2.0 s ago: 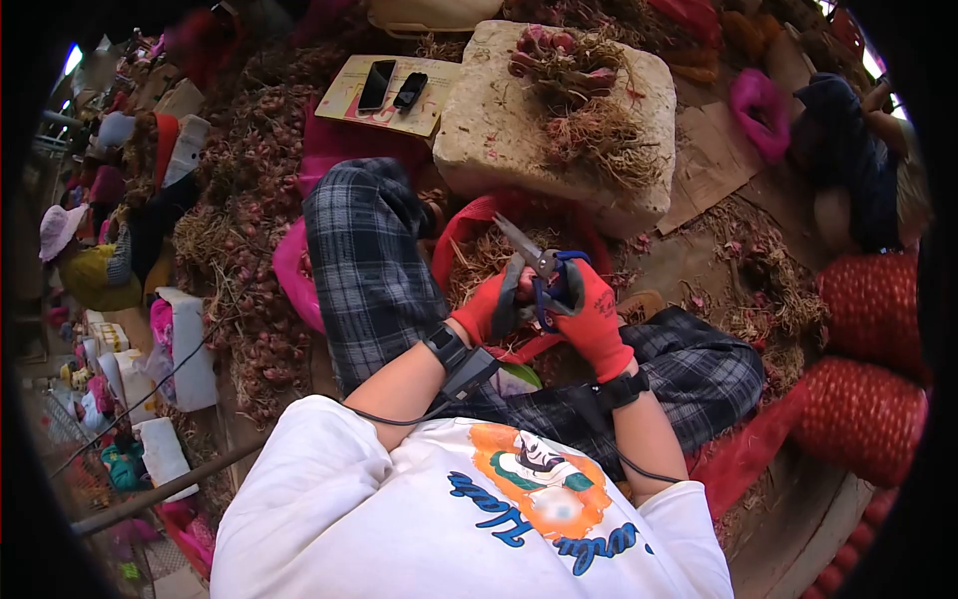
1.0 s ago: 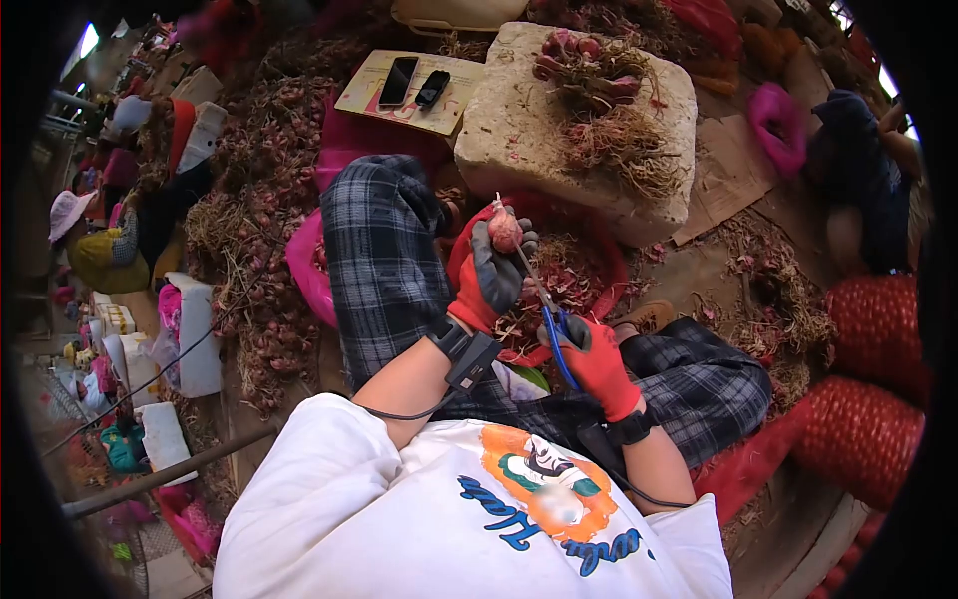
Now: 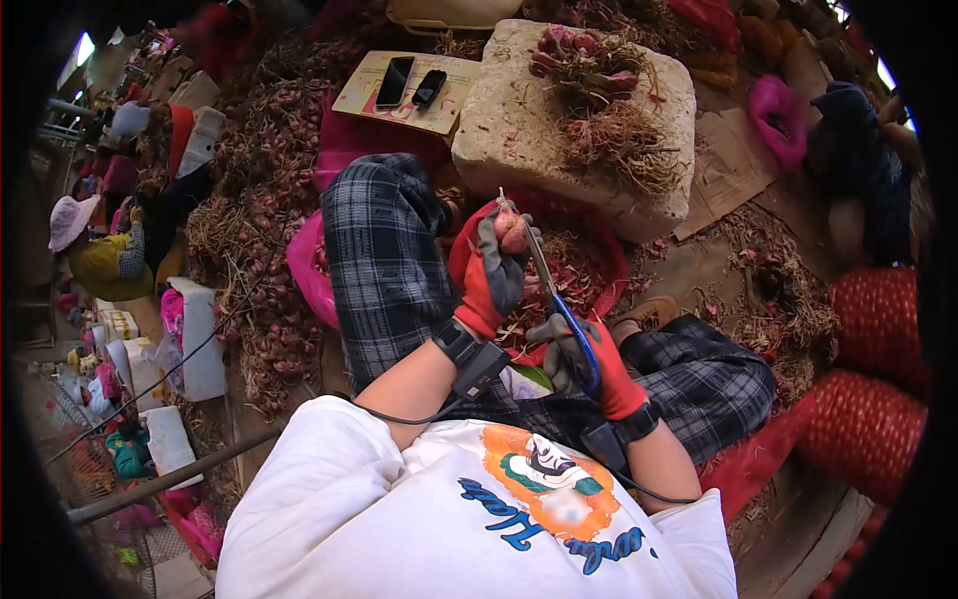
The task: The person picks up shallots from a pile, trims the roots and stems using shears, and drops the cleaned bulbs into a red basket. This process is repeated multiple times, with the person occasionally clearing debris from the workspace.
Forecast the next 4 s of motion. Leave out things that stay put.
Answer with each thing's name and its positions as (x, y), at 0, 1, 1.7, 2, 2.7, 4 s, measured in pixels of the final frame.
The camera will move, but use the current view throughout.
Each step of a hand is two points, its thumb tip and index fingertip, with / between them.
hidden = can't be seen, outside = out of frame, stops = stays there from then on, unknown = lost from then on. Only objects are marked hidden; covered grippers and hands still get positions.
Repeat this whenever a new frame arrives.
blue-handled scissors: (555, 299) (563, 281) (584, 266) (606, 267) (616, 275) (571, 265)
red shallot bulb: (512, 232) (548, 299) (556, 300) (570, 296) (572, 283) (549, 278)
left hand: (478, 224)/(508, 207) (550, 282)/(562, 289) (554, 279)/(570, 274) (568, 290)/(580, 282) (576, 287)/(580, 268) (541, 258)/(555, 282)
right hand: (565, 323)/(536, 339) (565, 312)/(572, 286) (564, 303)/(575, 278) (574, 306)/(581, 288) (590, 300)/(584, 293) (559, 294)/(569, 273)

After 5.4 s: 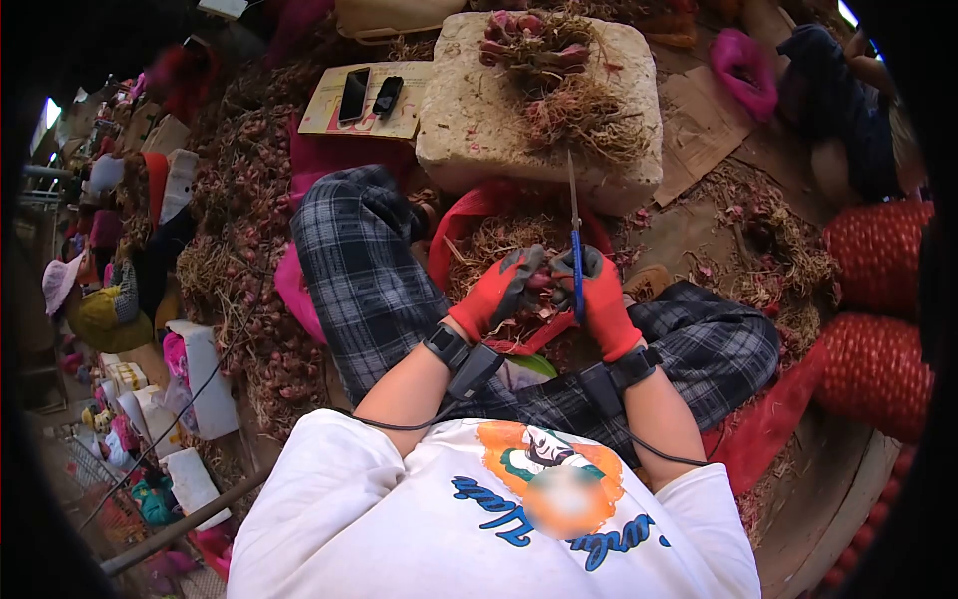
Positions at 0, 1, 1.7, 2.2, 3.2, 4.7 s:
blue-handled scissors: (576, 234) (534, 269) (569, 252) (561, 252) (571, 240) (593, 234)
left hand: (532, 246)/(551, 268) (522, 254)/(540, 270) (541, 275)/(552, 274) (533, 277)/(543, 258) (529, 266)/(536, 260) (546, 287)/(550, 264)
right hand: (556, 276)/(560, 262) (547, 291)/(552, 265) (560, 288)/(561, 261) (563, 279)/(569, 262) (558, 275)/(555, 269) (571, 262)/(573, 253)

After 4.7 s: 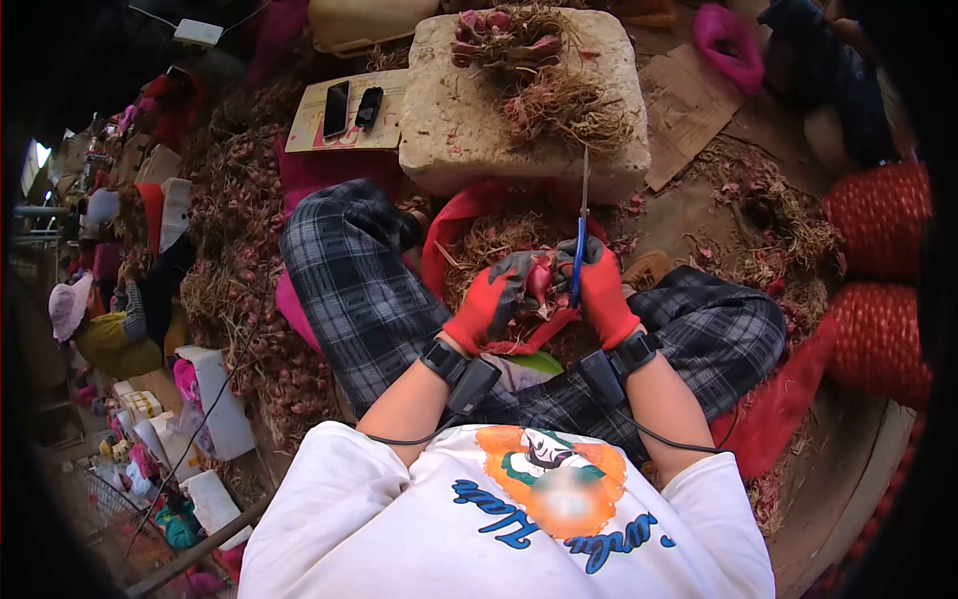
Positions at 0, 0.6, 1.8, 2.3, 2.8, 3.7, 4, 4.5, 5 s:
blue-handled scissors: (581, 228) (582, 228) (549, 260) (552, 268) (556, 267) (550, 270) (549, 270) (556, 271) (562, 271)
red shallot bulb: (539, 279) (538, 282) (484, 231) (500, 247) (484, 244) (478, 247) (476, 241) (481, 251) (486, 249)
left hand: (536, 286)/(539, 262) (528, 270)/(538, 269) (484, 234)/(484, 212) (488, 242)/(495, 216) (489, 244)/(483, 206) (464, 239)/(504, 221) (454, 223)/(492, 213) (466, 236)/(495, 223) (476, 235)/(490, 217)
right hand: (560, 258)/(562, 249) (565, 262)/(557, 253) (541, 293)/(563, 260) (546, 299)/(560, 272) (560, 291)/(578, 266) (559, 295)/(575, 276) (544, 303)/(563, 274) (561, 298)/(579, 272) (565, 299)/(586, 277)

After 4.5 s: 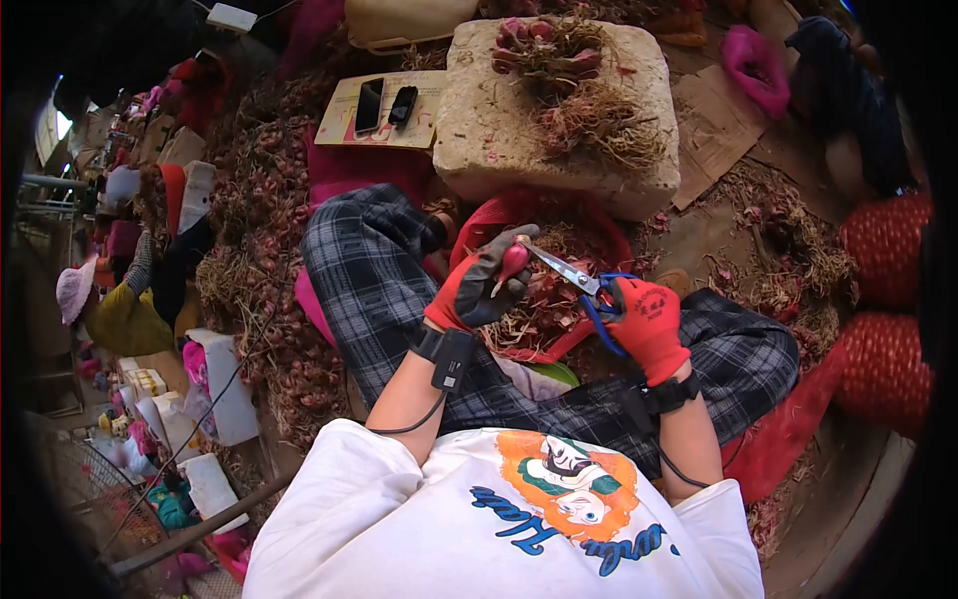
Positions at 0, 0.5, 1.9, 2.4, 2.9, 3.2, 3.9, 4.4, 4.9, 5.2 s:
blue-handled scissors: (587, 285) (591, 285) (600, 256) (581, 253) (608, 245) (617, 239) (594, 241) (600, 235) (586, 267) (604, 297)
red shallot bulb: (515, 259) (520, 257) (343, 223) (304, 294) hidden hidden hidden hidden hidden hidden
small pink shallot bulb: hidden hidden (587, 273) (575, 273) (561, 274) (561, 281) (546, 269) (536, 252) (543, 280) (524, 256)
left hand: (502, 243)/(529, 232) (511, 242)/(525, 225) (318, 225)/(334, 197) (270, 281)/(299, 249) (519, 246)/(541, 208) (551, 273)/(568, 259) (524, 257)/(544, 271) (509, 255)/(528, 254) (526, 275)/(560, 263) (500, 253)/(528, 239)
right hand: (590, 311)/(609, 287) (593, 312)/(614, 292) (589, 278)/(593, 267) (572, 281)/(574, 269) (581, 279)/(569, 266) (585, 272)/(579, 271) (571, 275)/(566, 260) (584, 265)/(567, 264) (559, 294)/(562, 274) (594, 329)/(616, 307)

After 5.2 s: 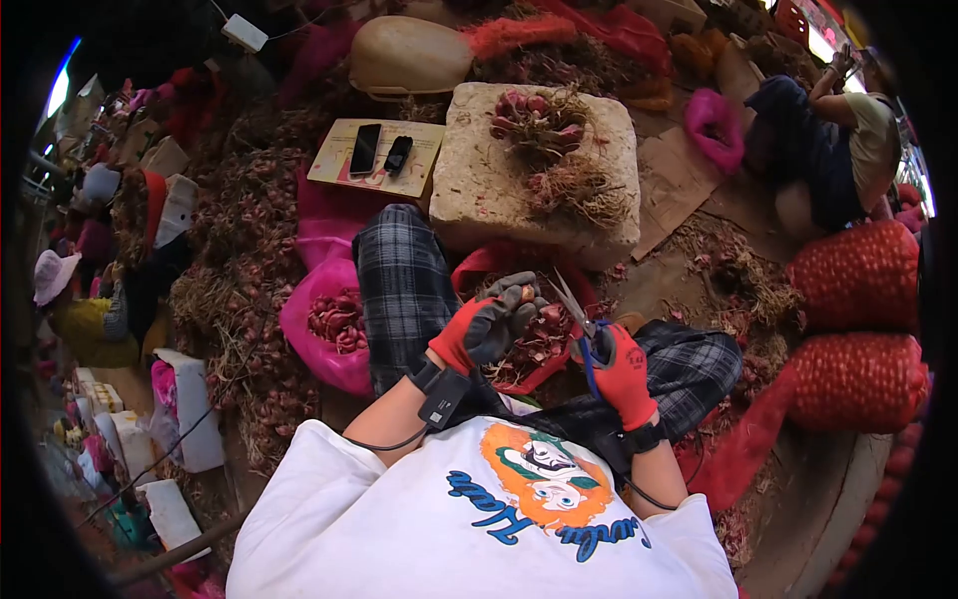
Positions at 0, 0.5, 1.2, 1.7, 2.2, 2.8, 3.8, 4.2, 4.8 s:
blue-handled scissors: (585, 325) (572, 333) (574, 342) (579, 344) (587, 347) (586, 337) (586, 345) (635, 266) (607, 221)
bunch of shallots with dry stems: (576, 192) (576, 192) (576, 192) (576, 192) (576, 192) (576, 192) (576, 192) (576, 192) (595, 174)
left hand: (508, 291)/(527, 280) (534, 300)/(537, 278) (530, 317)/(533, 281) (532, 318)/(539, 289) (507, 319)/(513, 274) (385, 477)/(389, 473) (352, 460)/(360, 457) (516, 195)/(516, 186) (571, 193)/(559, 172)
right hand: (578, 350)/(594, 333) (564, 352)/(585, 345) (567, 365)/(585, 357) (568, 369)/(588, 354) (580, 370)/(592, 359) (579, 364)/(587, 349) (580, 369)/(591, 352) (627, 267)/(625, 261) (599, 221)/(595, 223)

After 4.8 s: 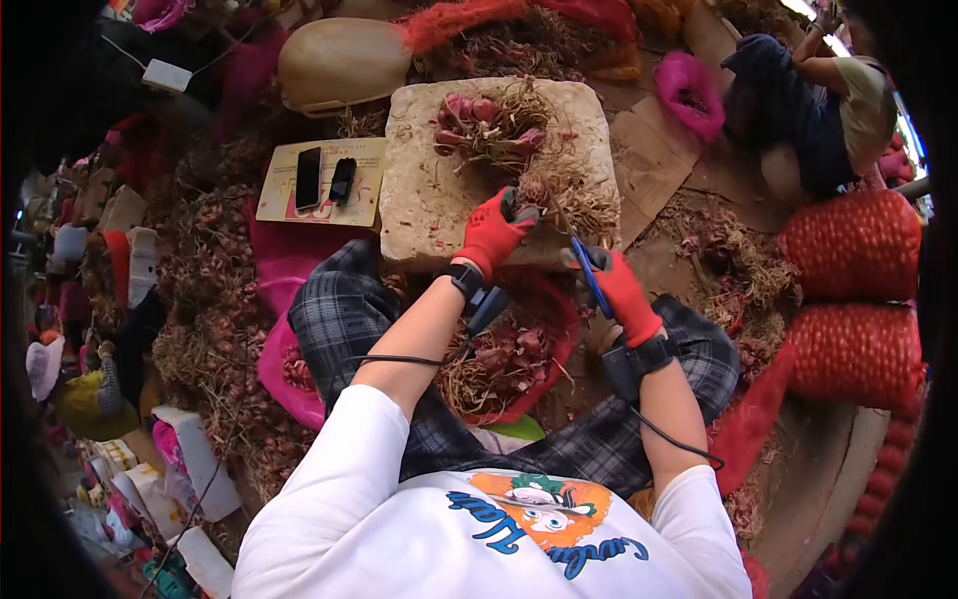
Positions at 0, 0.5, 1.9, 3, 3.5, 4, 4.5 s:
blue-handled scissors: (581, 258) (514, 191) (488, 264) (485, 266) (478, 241) (526, 254) (552, 325)
bunch of shallots with dry stems: (563, 189) (499, 203) (491, 189) stops
unpeeled red shallot: hidden hidden (427, 232) (427, 228) (427, 225) (471, 266) (512, 366)
left hand: (536, 219)/(519, 192) (478, 239)/(477, 229) (439, 242)/(425, 219) (438, 230)/(427, 217) (436, 226)/(437, 221) (464, 267)/(480, 259) (515, 368)/(523, 364)
right hand: (570, 261)/(566, 258) (508, 206)/(527, 206) (496, 263)/(491, 314) (481, 276)/(495, 311) (488, 245)/(477, 264) (515, 282)/(512, 281) (537, 362)/(534, 354)

